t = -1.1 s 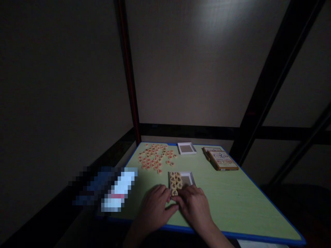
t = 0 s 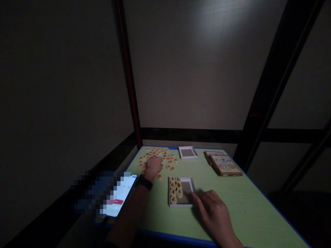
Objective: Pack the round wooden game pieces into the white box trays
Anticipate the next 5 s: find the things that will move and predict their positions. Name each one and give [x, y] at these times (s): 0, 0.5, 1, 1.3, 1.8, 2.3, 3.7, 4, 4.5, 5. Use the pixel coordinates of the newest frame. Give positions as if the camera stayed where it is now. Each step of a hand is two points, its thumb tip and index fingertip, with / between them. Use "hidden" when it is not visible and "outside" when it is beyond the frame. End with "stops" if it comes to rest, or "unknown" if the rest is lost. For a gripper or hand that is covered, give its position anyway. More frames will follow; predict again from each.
round wooden piece with black character: hidden [174, 177] [182, 190] [183, 197] [181, 201] stops
left hand: [161, 165]/[160, 164] [173, 181]/[176, 175] [173, 179]/[171, 176] [168, 178]/[164, 184] [168, 179]/[165, 184] [167, 180]/[166, 185] [169, 182]/[167, 191] [169, 183]/[166, 195] [169, 183]/[168, 190] [169, 180]/[170, 184]
right hand: [195, 196]/[195, 205] [184, 182]/[176, 176] [181, 195]/[178, 188] [183, 206]/[181, 195] [182, 210]/[181, 198] [180, 174]/[177, 173] [178, 206]/[181, 200] [180, 207]/[180, 202] [183, 171]/[180, 171] [170, 151]/[167, 150]

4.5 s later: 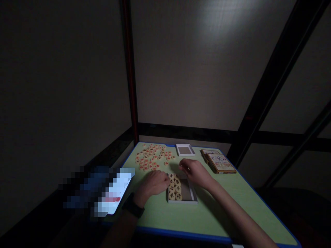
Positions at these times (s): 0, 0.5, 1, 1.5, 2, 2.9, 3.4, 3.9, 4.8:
round wooden piece with red character: hidden hidden hidden [155, 147] [171, 155] [185, 175] [182, 178] stops
left hand: [167, 179]/[166, 187] [167, 177]/[167, 181] [167, 177]/[168, 180] [167, 177]/[167, 180] [165, 155]/[169, 157] [180, 172]/[177, 164] [178, 172]/[178, 166] [178, 173]/[178, 165] [176, 167]/[176, 165]
right hand: [182, 168]/[179, 168] [167, 148]/[164, 146] [161, 147]/[160, 147] [158, 150]/[156, 150] [173, 156]/[169, 154] [188, 177]/[184, 177] [185, 180]/[180, 179] stops

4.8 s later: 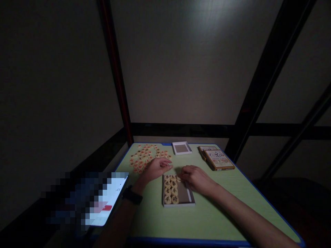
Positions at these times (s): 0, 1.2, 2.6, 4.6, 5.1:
round wooden piece with red character: [179, 179] [179, 179] [172, 177] stops
left hand: [172, 167]/[172, 165] [170, 170]/[171, 172] [154, 162]/[153, 166] [166, 172]/[166, 178] [167, 173]/[167, 177]
right hand: [182, 179]/[179, 178] [181, 180]/[179, 179] [177, 176]/[183, 174] unknown

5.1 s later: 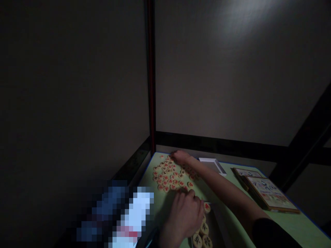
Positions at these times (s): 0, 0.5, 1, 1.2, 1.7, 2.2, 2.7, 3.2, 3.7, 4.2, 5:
round wooden piece with red character: hidden hidden hidden hidden [209, 182] [204, 184] [203, 186] [206, 188] [213, 192] [209, 207] [210, 207]
round wooden piece with red character: hidden hidden [172, 155] [190, 167] [226, 187] [212, 207] [210, 207] [212, 209] [214, 210] hidden hidden
left hand: [200, 202]/[198, 205] [200, 201]/[198, 205] [188, 184]/[192, 188] [184, 174]/[187, 172] [213, 180]/[210, 180] [208, 184]/[204, 181] [210, 188]/[204, 182] [210, 190]/[206, 183] [213, 200]/[211, 193] [202, 211]/[207, 201] [203, 210]/[208, 202]
right hand: [174, 159]/[172, 159] [171, 157]/[168, 159] [175, 158]/[172, 155] [191, 170]/[186, 163] [225, 190]/[220, 184] [218, 213]/[210, 208] [216, 213]/[207, 204] [218, 208]/[210, 198] [217, 197]/[213, 193] [215, 210]/[210, 208] [215, 210]/[211, 209]

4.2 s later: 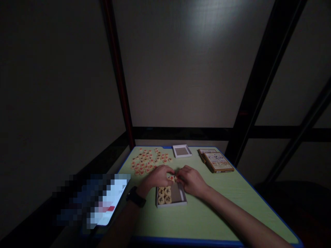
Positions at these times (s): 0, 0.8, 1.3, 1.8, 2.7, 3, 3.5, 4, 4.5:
left hand: [171, 183]/[175, 176] [171, 181]/[176, 176] [170, 182]/[175, 176] [173, 180]/[173, 177] [173, 178]/[173, 179] [172, 174]/[169, 181] [171, 174]/[167, 180] unknown

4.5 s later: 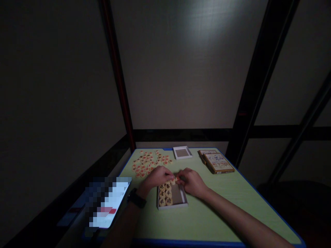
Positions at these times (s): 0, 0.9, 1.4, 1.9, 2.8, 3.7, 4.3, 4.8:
left hand: [173, 177]/[172, 181] [145, 154]/[142, 153] [152, 155]/[152, 154] unknown
right hand: [181, 181]/[177, 180] [182, 167]/[179, 169] [162, 152]/[159, 152] [158, 153]/[153, 156] [157, 151]/[153, 153] [140, 156]/[136, 158] [169, 160]/[165, 159] [167, 173]/[165, 165]

